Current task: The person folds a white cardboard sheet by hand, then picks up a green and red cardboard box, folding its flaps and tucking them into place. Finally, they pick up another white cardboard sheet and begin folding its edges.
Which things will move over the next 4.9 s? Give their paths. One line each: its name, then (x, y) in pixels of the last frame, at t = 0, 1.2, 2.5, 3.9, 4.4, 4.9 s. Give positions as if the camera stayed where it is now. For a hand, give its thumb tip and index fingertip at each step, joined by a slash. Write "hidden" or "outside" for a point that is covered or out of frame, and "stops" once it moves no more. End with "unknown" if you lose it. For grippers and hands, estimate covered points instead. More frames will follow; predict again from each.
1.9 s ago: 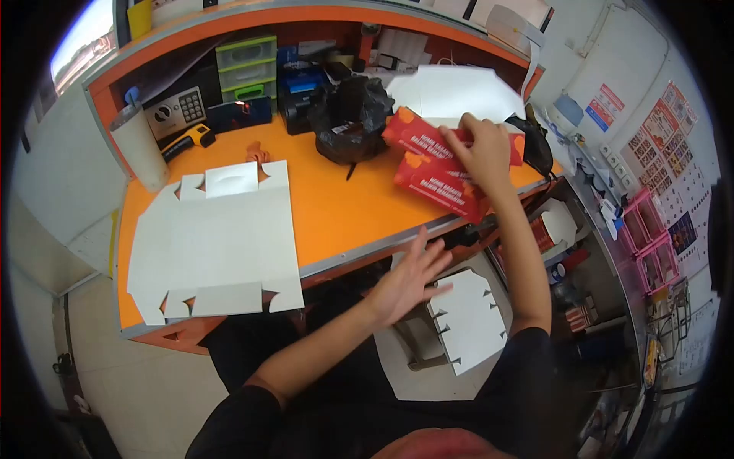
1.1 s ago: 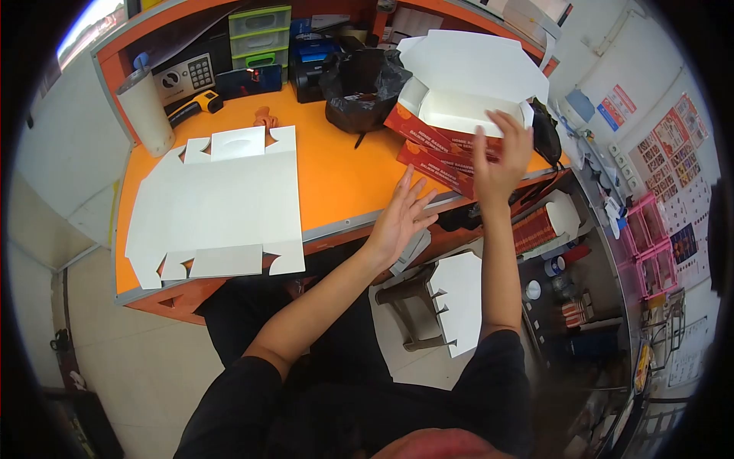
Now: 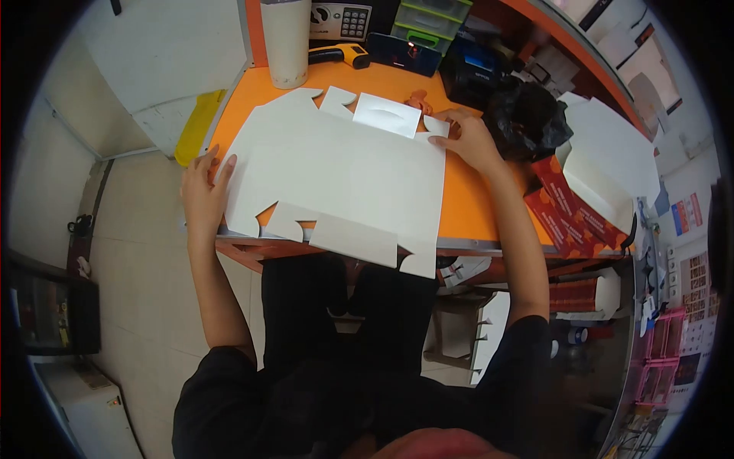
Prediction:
left hand: (232, 162)/(216, 151) (245, 169)/(227, 151) (243, 173)/(226, 155) (244, 173)/(230, 150) stops
right hand: (436, 141)/(441, 118) (438, 136)/(444, 118) (443, 121)/(445, 117) (431, 141)/(444, 105) (439, 150)/(453, 122) (430, 167)/(427, 166)

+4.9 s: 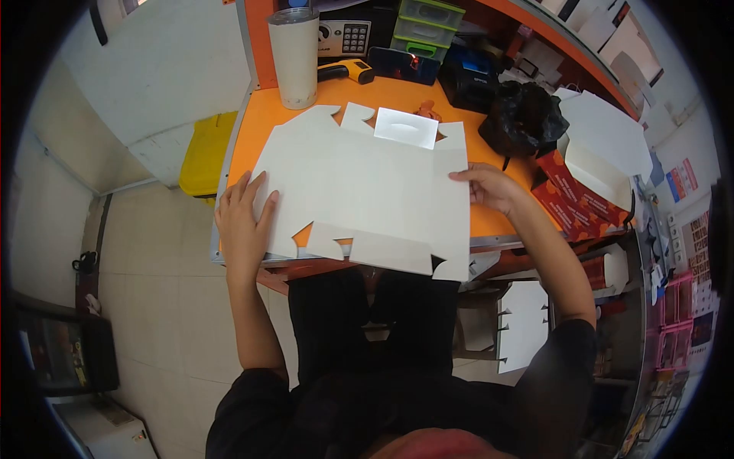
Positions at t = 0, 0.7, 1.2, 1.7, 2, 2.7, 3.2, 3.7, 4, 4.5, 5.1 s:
red and green box blank with white inside: (367, 189) (378, 167) (435, 112) (182, 251) (98, 72) (109, 29) (107, 42) (95, 51) (102, 32) (134, 39) outside
left hand: (275, 198)/(261, 178) (267, 191)/(260, 176) (180, 240)/(184, 204) (91, 362)/(78, 318) unknown
right hand: (452, 174)/(447, 173) (472, 133)/(457, 134) (496, 138)/(488, 113) (212, 325)/(164, 327) unknown

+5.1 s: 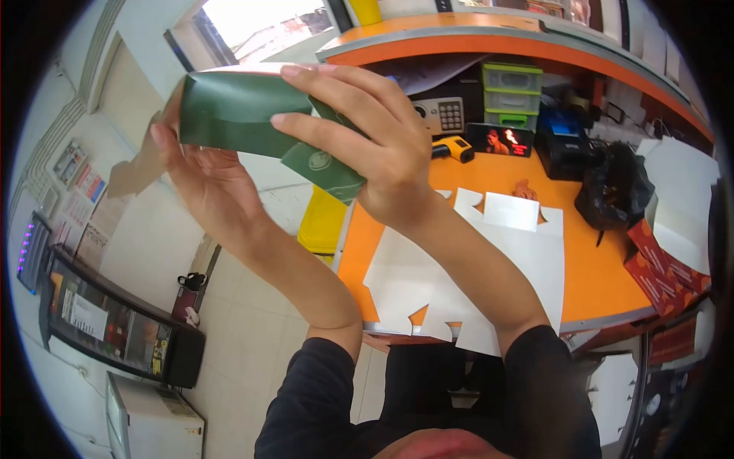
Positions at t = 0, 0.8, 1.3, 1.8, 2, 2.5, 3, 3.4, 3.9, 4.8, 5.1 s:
red and green box blank with white inside: (247, 115) (203, 129) (217, 116) (226, 113) (216, 115) (245, 88) (250, 91) (245, 115) (263, 144) (273, 116) (280, 134)
left hand: (159, 137)/(178, 99) (166, 154)/(166, 130) (192, 137)/(192, 117) (155, 160)/(179, 123) (151, 164)/(174, 122) (179, 147)/(204, 104) (178, 144)/(200, 95) (216, 148)/(197, 111) (227, 192)/(205, 148) (258, 191)/(252, 150) (245, 189)/(233, 151)
right hand: (308, 147)/(293, 116) (281, 168)/(266, 163) (288, 163)/(283, 133) (294, 177)/(280, 145) (286, 184)/(278, 150) (303, 141)/(303, 123) (297, 158)/(322, 131) (286, 191)/(300, 135) (299, 138)/(286, 85) (330, 176)/(310, 135) (314, 158)/(310, 118)

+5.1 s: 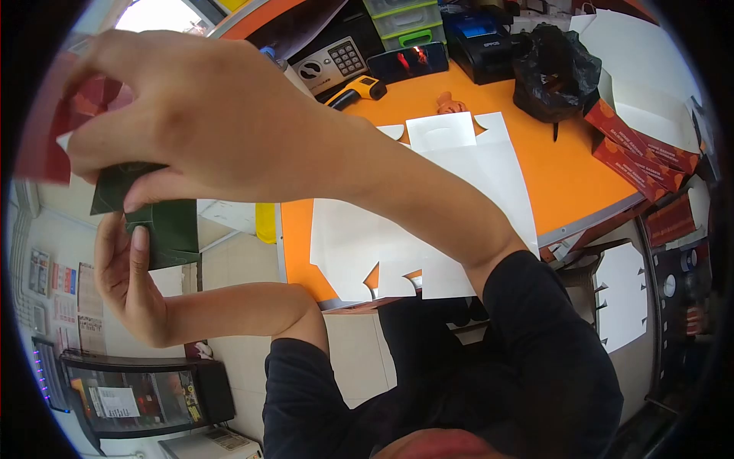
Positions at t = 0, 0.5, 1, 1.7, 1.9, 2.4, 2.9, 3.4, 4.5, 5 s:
red and green box blank with white inside: (120, 184) (132, 210) (163, 187) (167, 181) (156, 194) (138, 182) (156, 185) (89, 152) (85, 181) (101, 171)
left hand: (134, 239)/(113, 210) (122, 245)/(74, 209) (128, 215)/(82, 173) (134, 212)/(99, 169) (127, 230)/(99, 185) (104, 240)/(107, 231) unknown
right hand: (125, 202)/(91, 181) (113, 195)/(89, 188) (147, 168)/(136, 155) (170, 176)/(164, 131) (158, 201)/(143, 151) (129, 178)/(122, 162) (150, 178)/(146, 162) (110, 158)/(84, 70) (143, 195)/(80, 151) (139, 202)/(104, 174)

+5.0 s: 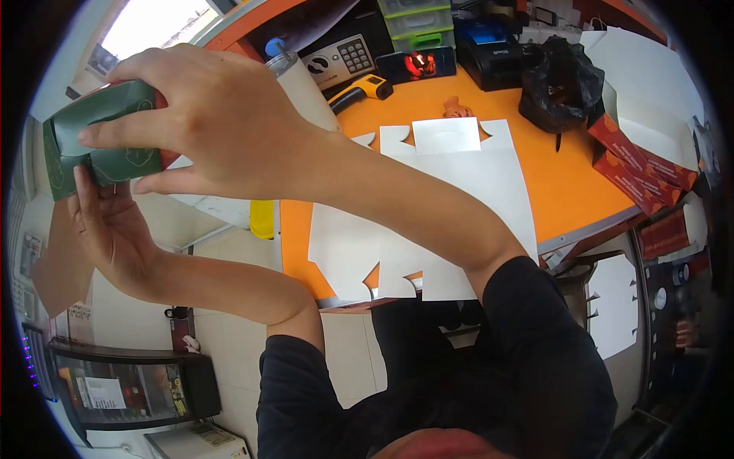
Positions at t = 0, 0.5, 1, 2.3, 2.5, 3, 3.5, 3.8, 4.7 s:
red and green box blank with white inside: (101, 149) (114, 130) (117, 121) (117, 113) (150, 33) (143, 87) (129, 125) (145, 164) (117, 26)
left hand: (74, 188)/(83, 156) (68, 201)/(81, 155) (68, 187)/(82, 140) (75, 174)/(110, 132) (64, 159)/(85, 109) (79, 183)/(81, 197) (63, 266)/(54, 246) (54, 266)/(47, 243) (88, 392)/(67, 313)
right hand: (140, 186)/(105, 152) (127, 176)/(116, 125) (126, 168)/(125, 111) (137, 136)/(129, 85) (175, 26)/outside outside (208, 139)/(257, 123) (103, 166)/(147, 128) outside

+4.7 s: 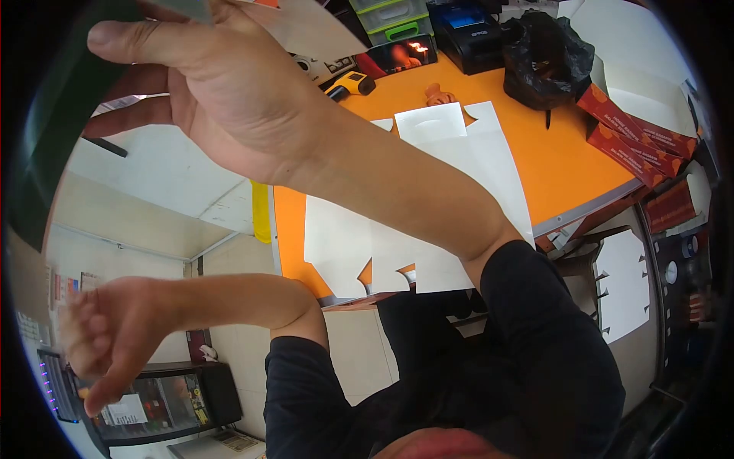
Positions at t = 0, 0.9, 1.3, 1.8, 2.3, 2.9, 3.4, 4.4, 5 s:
red and green box blank with white inside: (75, 98) (50, 244) (49, 237) (67, 198) (76, 175) (74, 177) (74, 150) (88, 124) (94, 123)
left hand: (99, 398)/(78, 330) (46, 313)/(30, 291) (52, 281)/(36, 261) (65, 222)/(62, 217) (62, 204)/(51, 215) (44, 258)/(37, 201) (50, 229)/(49, 170) (64, 179)/(76, 113) (71, 184)/(99, 113)
right hand: (117, 31)/(108, 33) (70, 163)/(74, 190) (70, 177)/(68, 172) (96, 183)/(104, 153) (108, 145)/(127, 112) (108, 155)/(119, 130) (112, 124)/(121, 106) (127, 62)/(150, 69) (126, 80)/(134, 82)

